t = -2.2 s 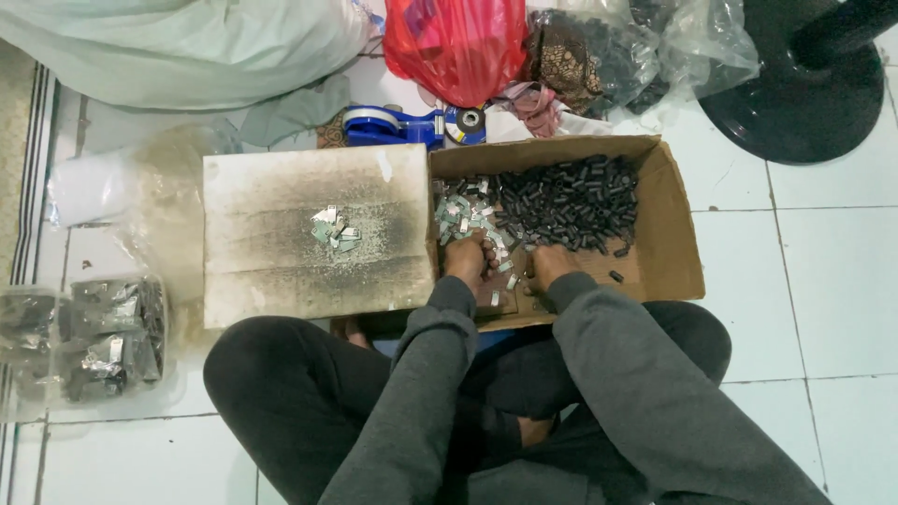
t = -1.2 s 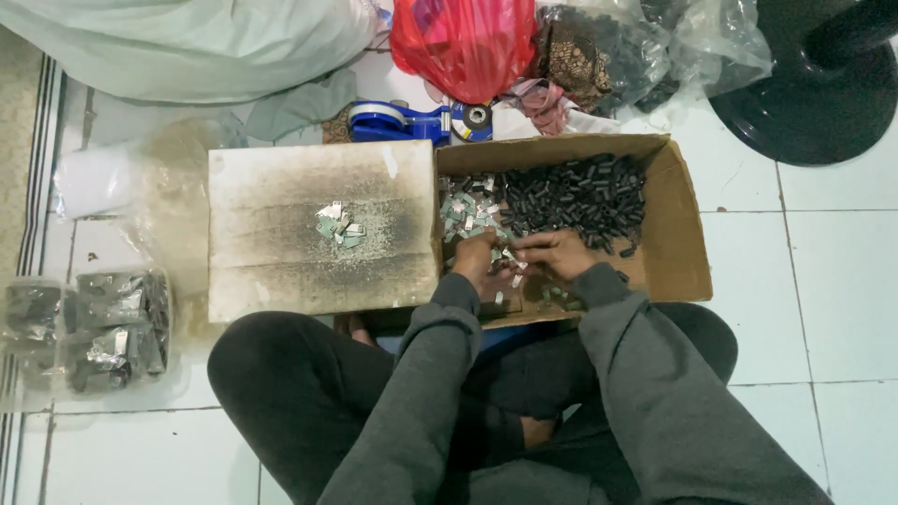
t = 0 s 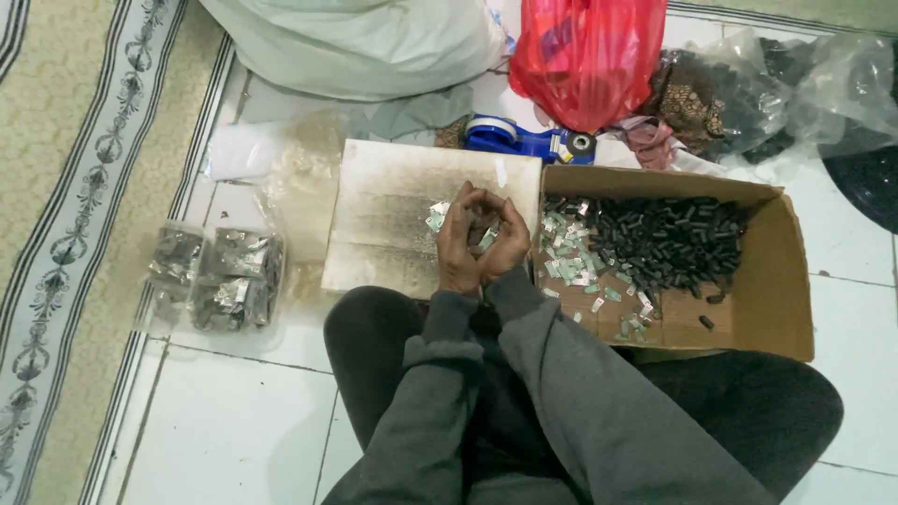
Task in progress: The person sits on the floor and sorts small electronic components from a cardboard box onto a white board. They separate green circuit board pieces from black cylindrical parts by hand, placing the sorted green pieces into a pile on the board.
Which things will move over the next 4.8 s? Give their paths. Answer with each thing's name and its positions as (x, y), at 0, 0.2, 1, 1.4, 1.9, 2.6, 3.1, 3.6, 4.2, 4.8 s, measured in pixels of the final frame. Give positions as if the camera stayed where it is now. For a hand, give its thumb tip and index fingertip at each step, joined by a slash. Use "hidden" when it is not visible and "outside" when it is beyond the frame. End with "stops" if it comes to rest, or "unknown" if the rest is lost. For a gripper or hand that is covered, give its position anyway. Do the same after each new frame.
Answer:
left hand: (455, 208)/(478, 191) (449, 188)/(472, 184) (431, 182)/(412, 199) (525, 221)/(518, 206) (589, 319)/(586, 321) (586, 319)/(581, 322) (601, 329)/(607, 328) (604, 316)/(605, 316) (598, 290)/(600, 283) (573, 271)/(566, 266)
right hand: (513, 204)/(490, 190) (497, 219)/(483, 189) (399, 236)/(412, 208) (580, 231)/(580, 217) (625, 303)/(617, 299) (623, 305)/(634, 306) (639, 323)/(650, 326) (638, 299)/(640, 299) (662, 266)/(661, 258) (642, 278)/(643, 279)

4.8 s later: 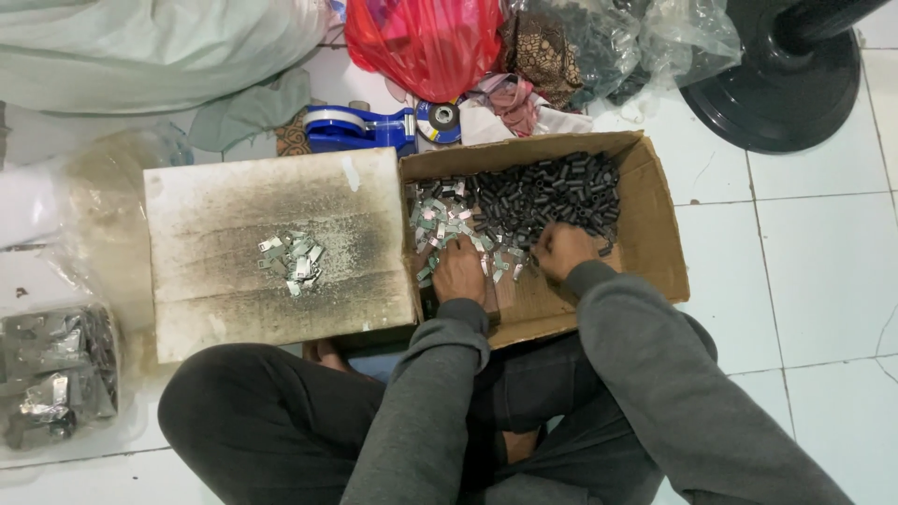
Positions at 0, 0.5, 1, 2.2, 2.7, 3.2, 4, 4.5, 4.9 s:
left hand: (473, 254)/(465, 251) (462, 243)/(456, 243) (482, 257)/(452, 247) (485, 275)/(457, 257) (479, 274)/(462, 273) (480, 272)/(470, 273) (501, 279)/(497, 277) (471, 251)/(478, 257) (465, 217)/(490, 226)
right hand: (541, 246)/(542, 246) (514, 249)/(512, 246) (498, 276)/(502, 261) (508, 226)/(513, 224) (523, 242)/(517, 242) (526, 273)/(528, 270) (511, 241)/(519, 245) (515, 239)/(513, 243) (546, 208)/(523, 224)

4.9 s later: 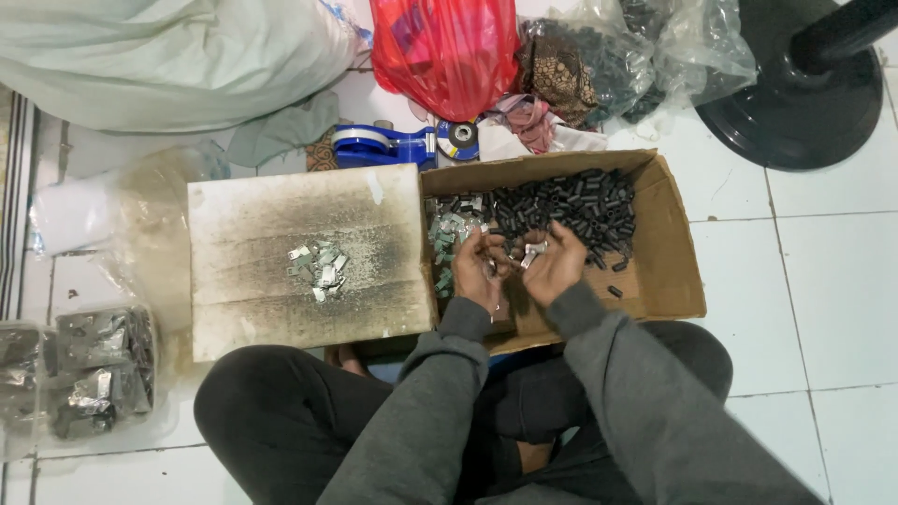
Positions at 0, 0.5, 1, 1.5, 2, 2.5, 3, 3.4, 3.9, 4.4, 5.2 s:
handful of green circuit board pieces: (516, 257) (450, 257) (312, 258) hidden hidden hidden hidden hidden hidden hidden hidden
handful of green circuit board pieces: hidden hidden hidden hidden hidden (450, 257) (468, 252) (454, 245) (346, 258) hidden hidden
pile of green circuit board pieces: (320, 268) (320, 268) (320, 268) (320, 268) (320, 268) (320, 268) (320, 268) (320, 268) (320, 268) (338, 265) (301, 267)
left hand: (476, 230)/(500, 239) (402, 229)/(431, 254) (261, 261)/(295, 224) (443, 268)/(447, 260) (431, 241)/(448, 247) (430, 237)/(453, 232) (423, 232)/(454, 221) (401, 236)/(441, 221) (296, 243)/(330, 228) (297, 253)/(287, 237) (265, 237)/(272, 238)
right hand: (555, 223)/(533, 238) (490, 238)/(452, 240) (349, 262)/(327, 233) (464, 211)/(465, 199) (439, 258)/(444, 224) (449, 256)/(444, 247) (499, 214)/(486, 227) (499, 206)/(483, 218) (372, 225)/(347, 224) (331, 309)/(348, 231) (283, 269)/(272, 254)

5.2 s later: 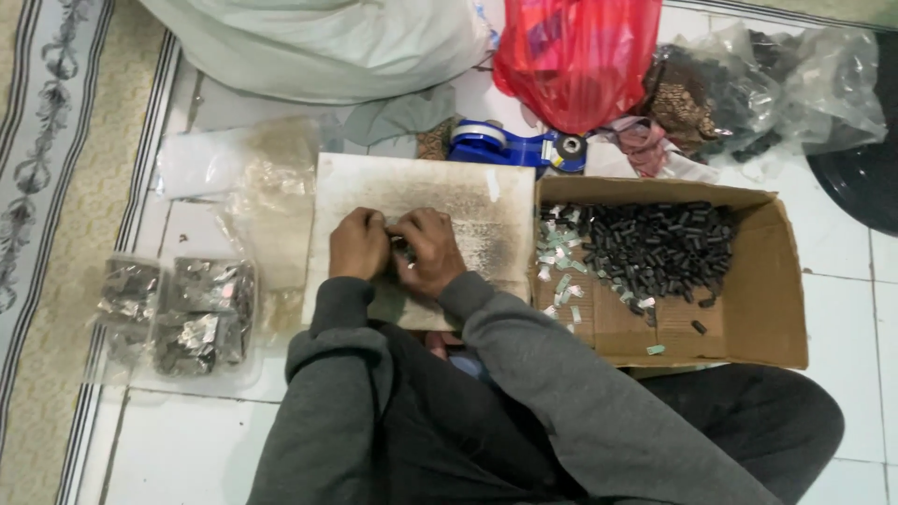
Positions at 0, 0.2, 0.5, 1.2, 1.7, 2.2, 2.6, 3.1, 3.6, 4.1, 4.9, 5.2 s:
handful of green circuit board pieces: hidden hidden hidden hidden hidden (544, 273) (554, 282) (581, 271) (499, 247) hidden hidden hidden
pile of green circuit board pieces: (400, 250) (407, 248) (422, 253) (422, 253) (422, 253) (422, 253) (422, 253) (422, 253) (422, 253) (453, 240) (409, 250) (434, 244)
left hand: (379, 216)/(380, 218) (369, 202)/(368, 211) (546, 269)/(546, 259) (548, 259)/(542, 267) (545, 258)/(541, 268) (542, 271)/(537, 275) (526, 273)/(529, 277) (542, 251)/(558, 253) (468, 222)/(488, 234) (426, 220)/(420, 218) (399, 226)/(396, 190) (412, 221)/(401, 190)
right hand: (392, 249)/(388, 234) (402, 257)/(405, 229) (560, 254)/(560, 244) (525, 275)/(531, 228) (541, 280)/(534, 271) (541, 265)/(539, 253) (565, 248)/(544, 253) (624, 242)/(616, 262) (535, 214)/(527, 228) (470, 259)/(475, 227) (423, 278)/(400, 222) (534, 222)/(535, 213)

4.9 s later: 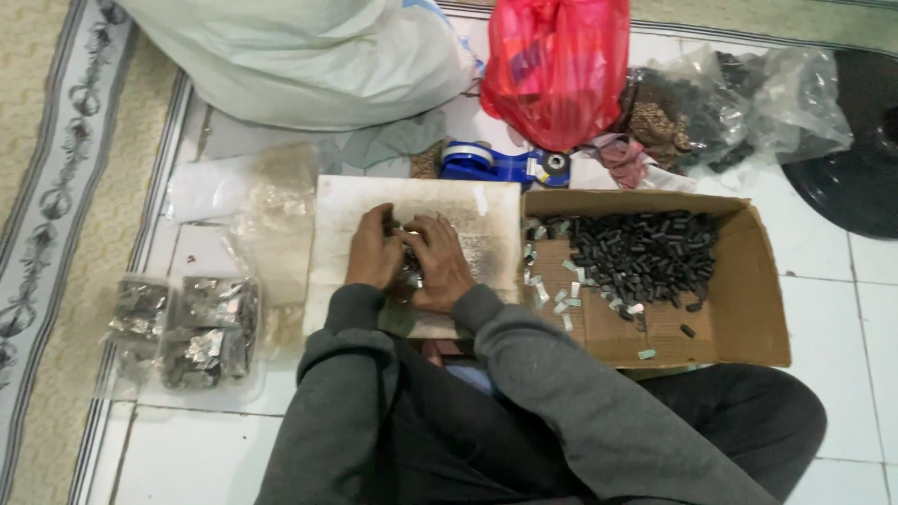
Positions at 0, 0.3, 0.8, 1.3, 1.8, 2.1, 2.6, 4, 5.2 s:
pile of green circuit board pieces: (404, 261) (430, 253) (425, 246) stops
left hand: (394, 238)/(390, 204) (405, 232)/(394, 203) (532, 279)/(541, 265) (546, 264)/(542, 265) (544, 257)/(540, 257) (591, 314)/(584, 277) (585, 307)/(585, 281) (575, 322)/(589, 288) (562, 330)/(560, 307)
right hand: (417, 286)/(393, 234) (520, 230)/(521, 222) (520, 245)/(525, 230) (576, 238)/(578, 233) (569, 236)/(571, 232) (592, 226)/(595, 222) (571, 247)/(574, 233) (565, 248)/(566, 235) (522, 257)/(529, 239)

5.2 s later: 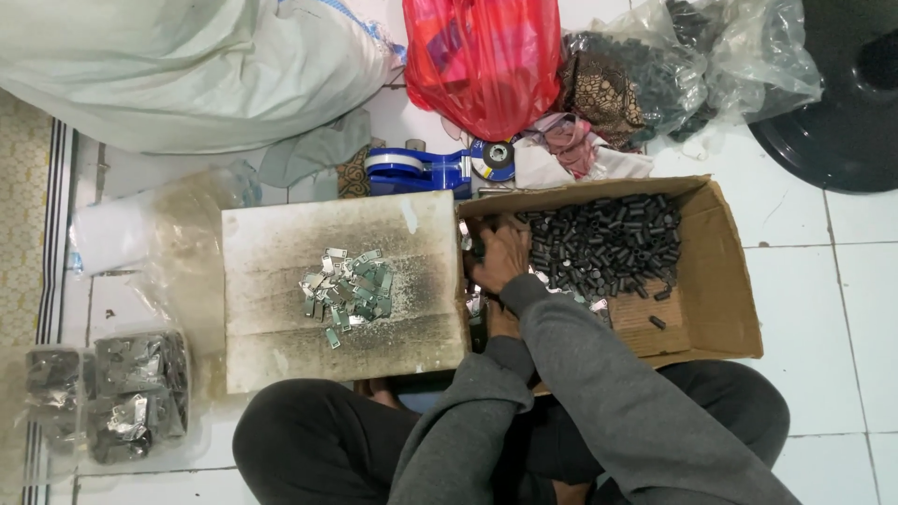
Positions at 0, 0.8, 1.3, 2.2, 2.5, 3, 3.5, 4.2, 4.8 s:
handful of green circuit board pieces: hidden hidden (486, 290) (503, 280) (504, 283) (503, 293) (500, 283) (500, 284) (507, 295)
left hand: (526, 336)/(523, 311) (536, 329)/(530, 316) (535, 337)/(528, 345) (478, 267)/(509, 252) (479, 268)/(508, 254) (459, 266)/(507, 265) (473, 267)/(497, 262) (470, 265)/(502, 259) (460, 266)/(522, 261)
right hand: (477, 261)/(483, 239) (485, 294)/(483, 269) (478, 267)/(483, 254) (523, 303)/(522, 273) (527, 292)/(522, 281) (516, 302)/(508, 287) (529, 283)/(519, 269) (508, 288)/(521, 267) (508, 301)/(515, 289)

